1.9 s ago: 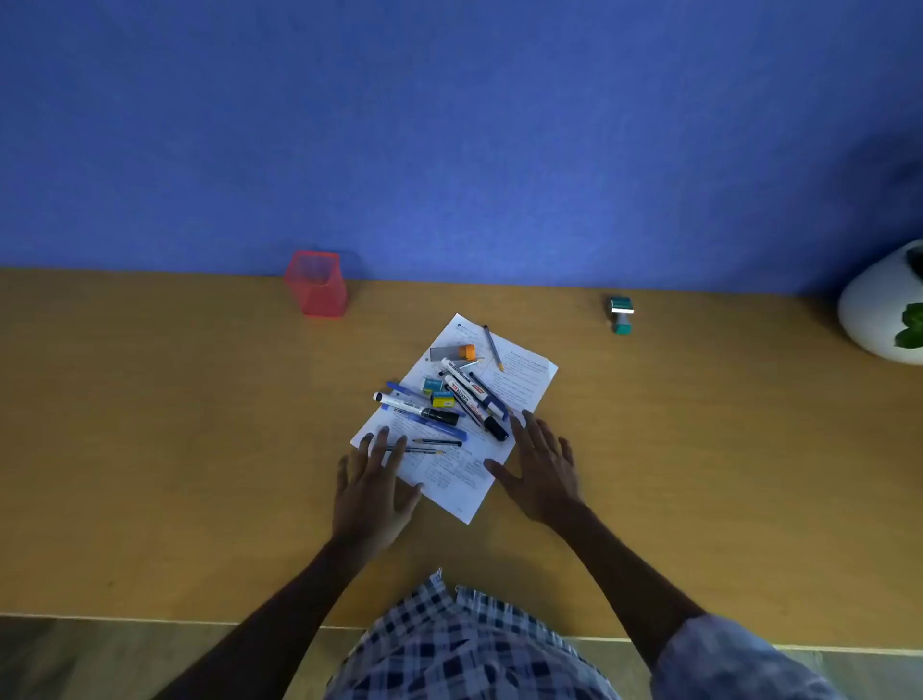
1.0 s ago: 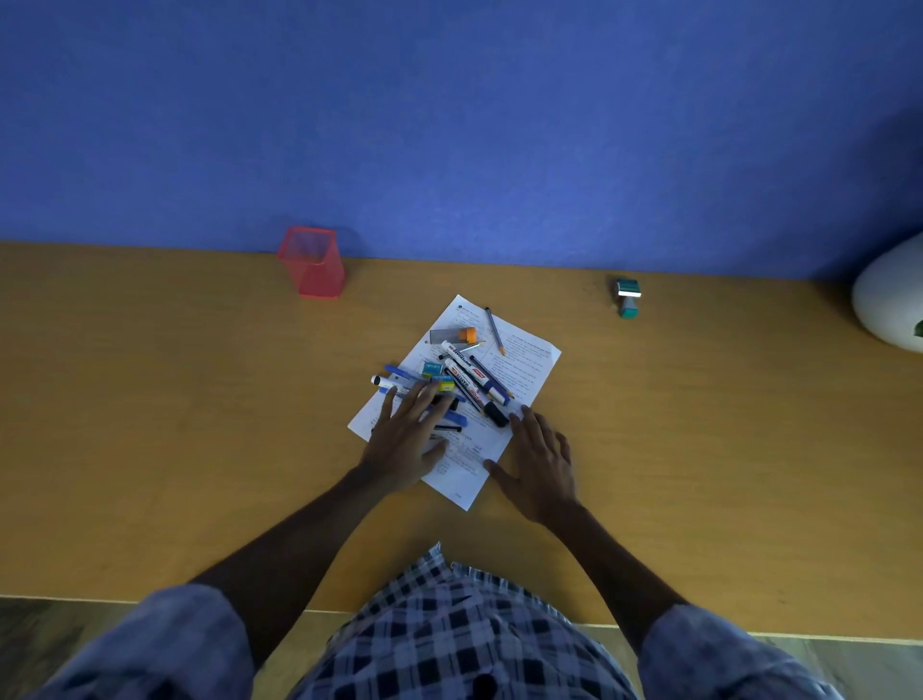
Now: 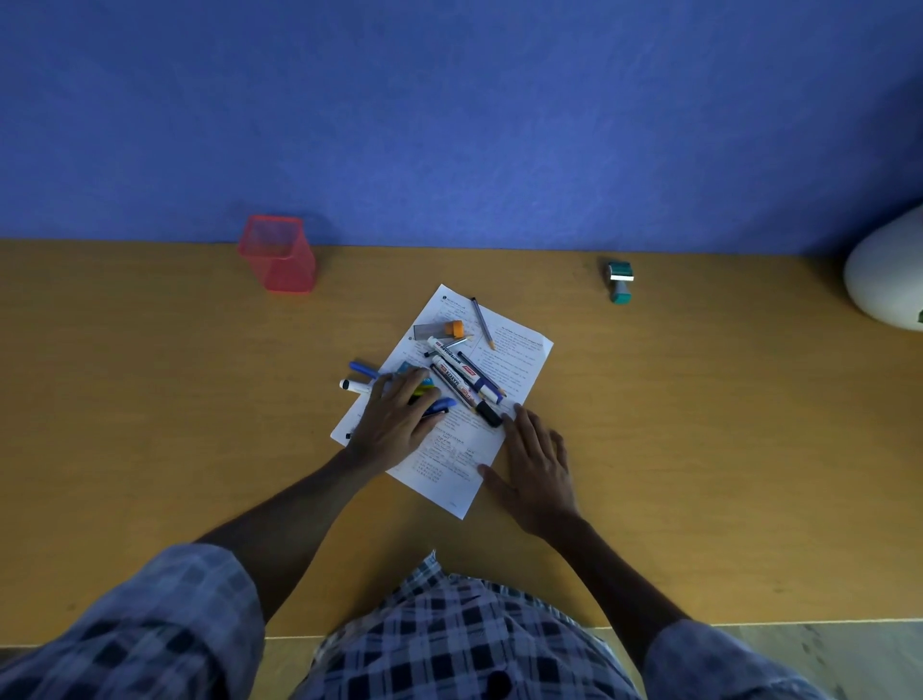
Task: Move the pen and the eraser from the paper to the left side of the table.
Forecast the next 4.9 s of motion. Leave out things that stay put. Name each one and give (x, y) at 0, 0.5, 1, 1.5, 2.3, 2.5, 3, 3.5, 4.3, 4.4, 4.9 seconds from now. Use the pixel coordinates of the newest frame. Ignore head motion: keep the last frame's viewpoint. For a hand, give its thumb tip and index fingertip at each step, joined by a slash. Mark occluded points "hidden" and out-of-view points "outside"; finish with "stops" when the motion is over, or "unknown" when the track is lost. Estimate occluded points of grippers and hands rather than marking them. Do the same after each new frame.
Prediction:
blue and yellow eraser: (407, 369) (346, 364) (265, 370) (242, 371) stops
blue and yellow eraser: (425, 387) (368, 381) (294, 370) (276, 365) (285, 362) stops
bunch of pens with a black-capped marker: (369, 388) (318, 386) (238, 397) (216, 402) (238, 398) stops
white marker with blue band: (466, 369) (466, 369) (466, 369) (466, 369) (466, 369) (466, 369) (448, 355) (440, 364) hidden hidden hidden
black-capped marker with red label: (467, 394) (467, 394) (467, 394) (467, 394) (467, 394) (467, 394) (487, 411) (477, 405) (388, 383) (375, 380) (330, 375)
left hand: (438, 411)/(431, 397) (380, 408)/(377, 388) (305, 400)/(302, 382) (290, 397)/(282, 378) (349, 379)/(330, 356) (392, 375)/(383, 346) (497, 415)/(508, 378) (485, 412)/(486, 392) (395, 391)/(382, 372) (383, 387)/(366, 371) (336, 385)/(314, 374)

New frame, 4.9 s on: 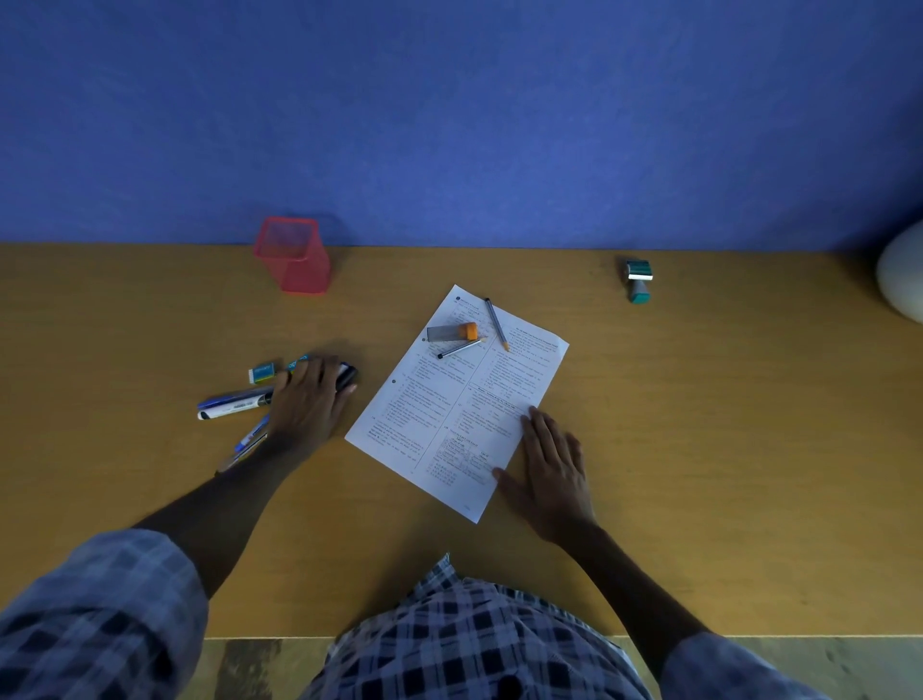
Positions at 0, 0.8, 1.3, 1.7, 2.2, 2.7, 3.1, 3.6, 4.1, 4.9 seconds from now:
orange-capped glue bottle: (453, 332) (453, 332) (453, 332) (474, 334) hidden hidden hidden (365, 358) (333, 369) hidden
short striped pencil: (498, 325) (498, 325) (498, 325) (498, 325) (504, 320) (479, 332) (447, 352) (386, 365) (353, 376) (334, 365)
black-capped marker with red label: (343, 377) (328, 408) (310, 447) stops
left hand: (349, 387)/(327, 375) (401, 365)/(376, 339) (470, 357)/(465, 321) (469, 352)/(472, 328) (485, 351)/(510, 321) (475, 347)/(482, 338) (434, 360)/(441, 346) (374, 377)/(380, 364) (339, 390)/(347, 373) (343, 400)/(348, 378)

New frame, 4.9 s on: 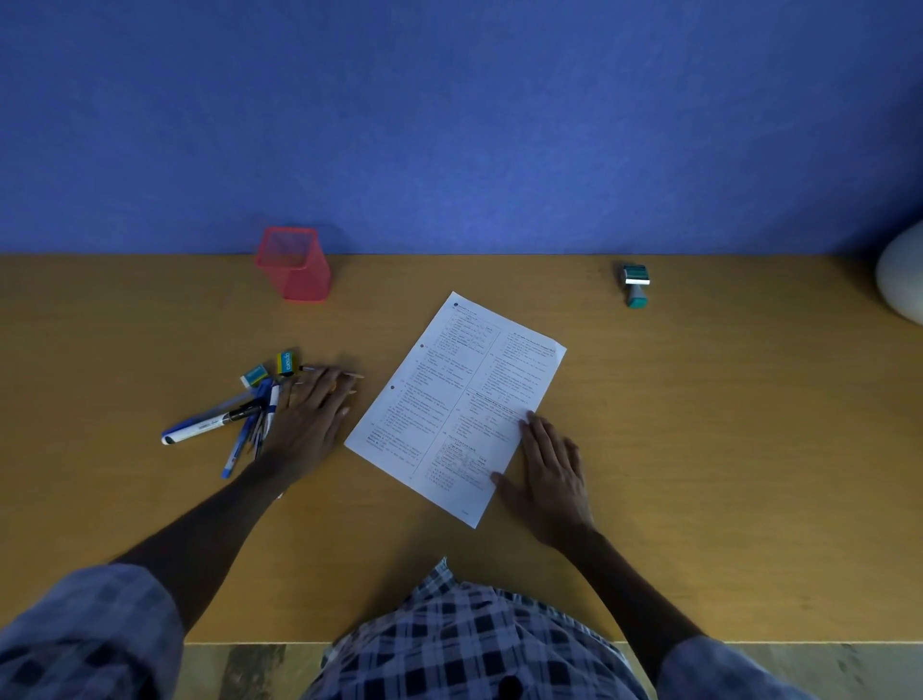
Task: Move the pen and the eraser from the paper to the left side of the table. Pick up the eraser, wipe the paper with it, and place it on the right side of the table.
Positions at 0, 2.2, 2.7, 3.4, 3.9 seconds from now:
printed paper sheet: (457, 408) (457, 408) (458, 408) (475, 402) (481, 396)
left hand: (341, 406)/(346, 384) (371, 401)/(375, 378) (400, 417)/(407, 376) (434, 440)/(414, 396) (444, 440)/(418, 400)
right hand: (494, 470)/(527, 418) (495, 470)/(527, 419) (486, 454)/(521, 413) (528, 440)/(539, 400) (541, 431)/(543, 393)

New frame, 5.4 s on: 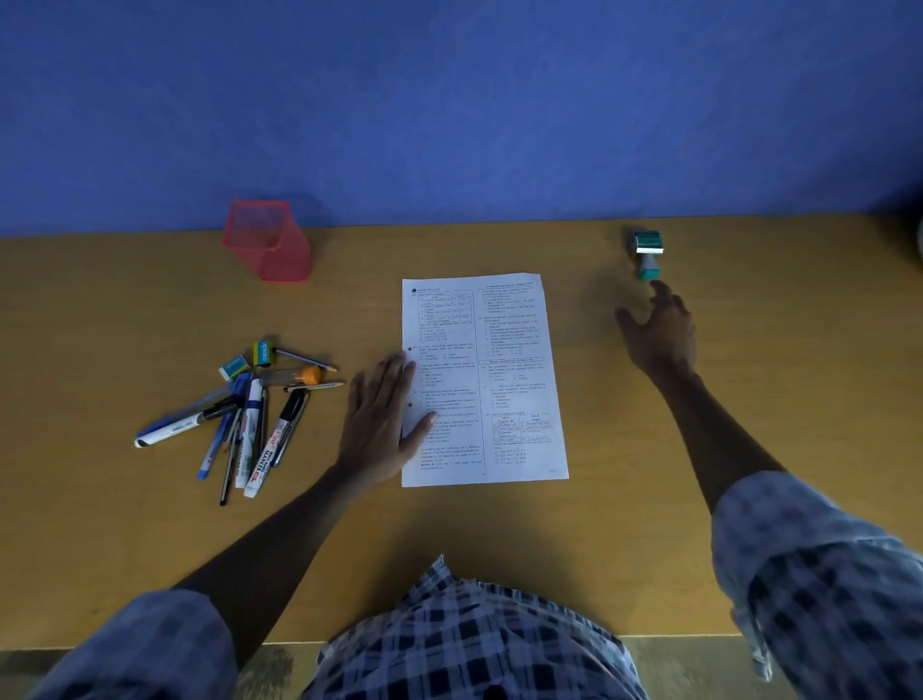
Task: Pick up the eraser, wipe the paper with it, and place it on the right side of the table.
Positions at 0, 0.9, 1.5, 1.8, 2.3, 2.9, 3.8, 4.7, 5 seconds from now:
teal rubber stamp: (649, 254) (649, 248) (662, 268) (653, 294) (669, 317) (670, 400) (544, 475) (525, 473) (521, 476)
right hand: (620, 310)/(655, 285) (647, 263)/(666, 263) (670, 276)/(677, 272) (673, 301)/(662, 300) (684, 318)/(674, 328) (655, 388)/(631, 384) (548, 460)/(553, 464) (521, 464)/(530, 468) (523, 469)/(529, 473)

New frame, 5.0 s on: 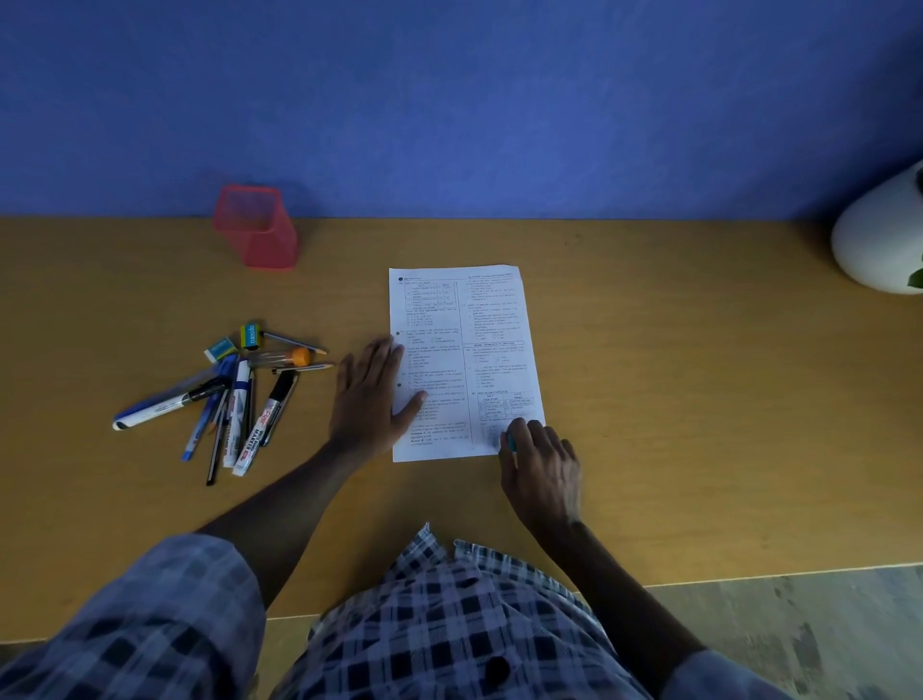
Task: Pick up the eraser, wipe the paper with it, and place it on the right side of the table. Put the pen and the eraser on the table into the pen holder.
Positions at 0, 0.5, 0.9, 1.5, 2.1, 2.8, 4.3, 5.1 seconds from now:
teal rubber stamp: (511, 440) (508, 444) (507, 440) (528, 431) (640, 385) (622, 358) (621, 253) (619, 244)
right hand: (509, 438)/(515, 442) (511, 443)/(515, 452) (511, 443)/(514, 450) (526, 420)/(527, 432) (646, 378)/(644, 383) (646, 364)/(637, 358) (621, 267)/(625, 267) (618, 267)/(662, 235)

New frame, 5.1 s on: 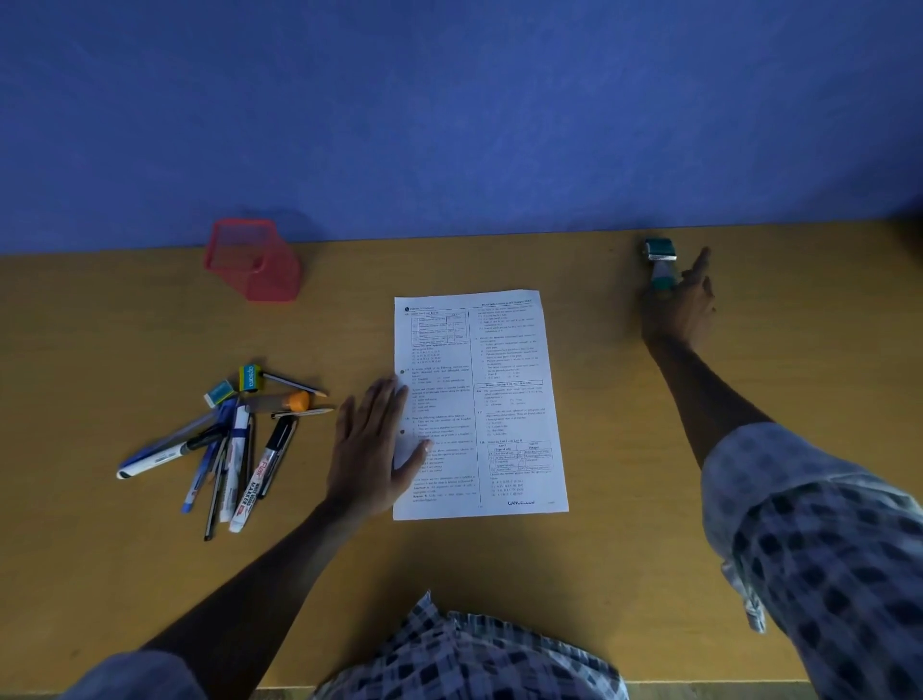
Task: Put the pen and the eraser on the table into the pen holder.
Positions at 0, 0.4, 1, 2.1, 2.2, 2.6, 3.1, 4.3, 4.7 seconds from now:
orange-capped glue bottle: (283, 403) (283, 403) (283, 403) (294, 402) (296, 401) (277, 385) (163, 275) (231, 267) (231, 267)
short striped pencil: (296, 384) (296, 384) (296, 384) (296, 384) (307, 397) (298, 391) (243, 280) (232, 266) (232, 266)
left hand: (426, 439)/(401, 388) (426, 440)/(401, 388) (421, 435)/(401, 384) (292, 417)/(296, 392) (293, 417)/(298, 395) (281, 402)/(274, 379) (184, 290)/(166, 265) (207, 276)/(191, 263) (213, 375)/(211, 363)
right hand: (656, 291)/(712, 252) (577, 344)/(597, 319) (524, 382)/(554, 337) (330, 404)/(328, 386) (326, 403)/(324, 391) (318, 387)/(317, 386) (293, 280)/(284, 277) (258, 277)/(265, 274) (249, 376)/(252, 343)

